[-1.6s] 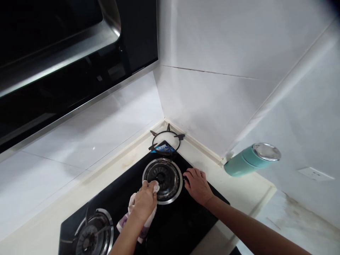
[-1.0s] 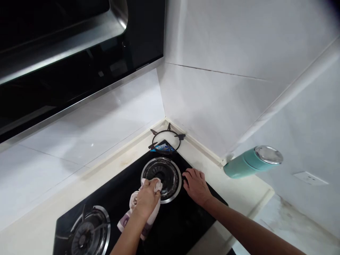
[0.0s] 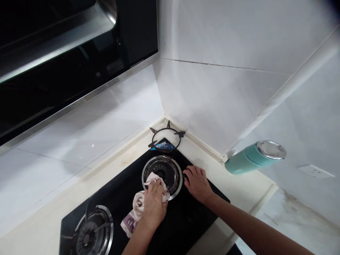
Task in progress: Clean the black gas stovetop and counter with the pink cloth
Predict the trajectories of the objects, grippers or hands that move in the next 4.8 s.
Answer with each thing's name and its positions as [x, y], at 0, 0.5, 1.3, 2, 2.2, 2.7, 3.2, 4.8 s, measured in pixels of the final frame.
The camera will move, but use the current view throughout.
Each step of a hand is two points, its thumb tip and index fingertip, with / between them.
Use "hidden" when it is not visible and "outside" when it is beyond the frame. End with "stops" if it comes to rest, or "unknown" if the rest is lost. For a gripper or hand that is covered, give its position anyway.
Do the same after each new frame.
pink cloth: [141, 204] [141, 207] [146, 208] [151, 208] [177, 204] [191, 198] [187, 173] [198, 197]
left hand: [161, 202]/[164, 185] [161, 203]/[165, 196] [161, 197]/[160, 194] [176, 200]/[174, 192] [179, 192]/[172, 190] [174, 216]/[178, 200] outside outside/[185, 251]
right hand: [186, 178]/[183, 174] [186, 178]/[184, 174] [186, 178]/[183, 174] [187, 178]/[184, 175] [188, 177]/[185, 176] [185, 210]/[177, 198] [181, 169]/[171, 164] [199, 182]/[190, 177]

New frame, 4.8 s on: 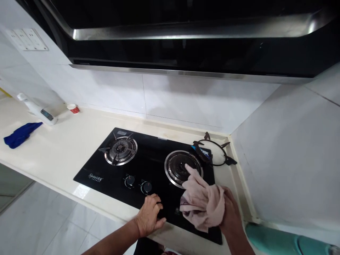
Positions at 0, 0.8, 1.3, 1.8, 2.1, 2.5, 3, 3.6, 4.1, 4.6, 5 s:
pink cloth: [202, 200] [167, 185] [168, 150] [147, 143] [149, 156] [144, 172] [154, 176] [154, 214] [143, 206] [174, 219] [200, 213]
left hand: [162, 218]/[162, 209] [163, 220]/[164, 211] [168, 221]/[165, 211] unknown
right hand: [216, 194]/[209, 186] [160, 186]/[160, 183] [166, 142]/[169, 142] [141, 143]/[145, 140] [144, 159]/[144, 154] [137, 187]/[139, 187] [150, 175]/[150, 165] [150, 209]/[147, 200] [134, 205]/[131, 194] [176, 207]/[174, 202] [202, 196]/[203, 194]

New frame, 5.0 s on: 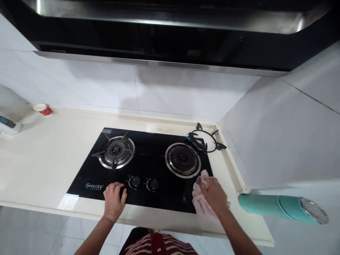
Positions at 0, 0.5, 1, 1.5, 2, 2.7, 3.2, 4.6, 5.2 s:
pink cloth: [203, 197] [189, 188] [208, 195] [170, 185] [146, 167] [128, 168] [134, 168] [119, 191] [113, 200]
left hand: [124, 189]/[123, 186] [125, 187]/[122, 184] [125, 188]/[123, 185] [124, 190]/[124, 186] [124, 192]/[125, 187] [125, 185]/[131, 176] [142, 170]/[144, 165] [123, 191]/[125, 183] [95, 195]/[99, 191]
right hand: [204, 182]/[203, 180] [200, 178]/[197, 174] [207, 204]/[207, 193] [169, 187]/[167, 183] [143, 170]/[141, 167] [139, 167]/[136, 162] [180, 190]/[180, 188] [132, 206]/[131, 206] [150, 207]/[151, 210]

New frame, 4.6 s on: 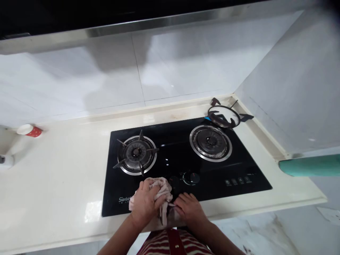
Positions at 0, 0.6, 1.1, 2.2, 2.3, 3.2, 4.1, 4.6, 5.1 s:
pink cloth: [157, 196] [157, 209] [148, 202] [154, 200] [155, 200] [156, 199] [130, 210] [152, 206] [170, 197]
left hand: [164, 196]/[162, 187] [136, 211]/[139, 206] [129, 212]/[135, 201] [138, 206]/[143, 197] [138, 206]/[143, 197] [143, 204]/[142, 190] [114, 196]/[121, 196] [131, 204]/[132, 206] [155, 196]/[157, 193]
right hand: [175, 206]/[174, 207] [200, 203]/[200, 206] [198, 178]/[196, 175] [189, 194]/[183, 186] [191, 198]/[185, 189] [201, 186]/[199, 180] [146, 209]/[148, 191] [178, 205]/[174, 202] [173, 202]/[178, 185]

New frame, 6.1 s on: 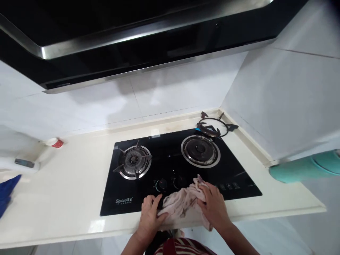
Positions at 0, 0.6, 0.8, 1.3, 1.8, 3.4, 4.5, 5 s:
pink cloth: [185, 202] [184, 203] [191, 194] [170, 172] [155, 179] [229, 194] [175, 159] [150, 185]
left hand: [163, 213]/[162, 197] [164, 207]/[165, 203] [132, 200]/[133, 196] [120, 202]/[120, 196] [120, 203]/[120, 196] [120, 197]/[118, 194] [119, 203]/[120, 197] [120, 204]/[121, 197]
right hand: [200, 198]/[197, 187] [188, 196]/[190, 189] [196, 184]/[195, 177] [170, 173]/[166, 166] [146, 185]/[146, 180] [241, 190]/[247, 182] [159, 160]/[157, 156] [140, 207]/[138, 203]

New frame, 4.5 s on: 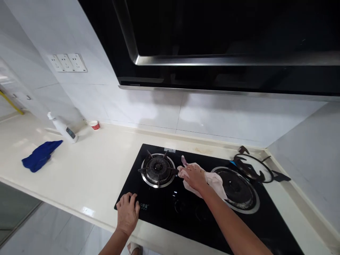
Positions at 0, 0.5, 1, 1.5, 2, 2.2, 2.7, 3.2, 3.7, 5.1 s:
pink cloth: [205, 182] [172, 198] [135, 190] [146, 218] [216, 245] [239, 254] [238, 218] outside outside [118, 232]
left hand: [135, 201]/[137, 195] [136, 203]/[138, 196] [114, 208]/[115, 201] [123, 212]/[123, 205] [145, 211]/[144, 205] [149, 211]/[148, 206] [143, 217]/[142, 212] [150, 210]/[149, 205] [149, 211]/[148, 206] unknown
right hand: [185, 176]/[183, 171] [157, 216]/[155, 211] [126, 186]/[126, 181] [137, 242]/[139, 228] outside/[222, 248] outside/[245, 250] [219, 212]/[219, 198] [296, 254]/[304, 247] outside [108, 242]/[109, 236]

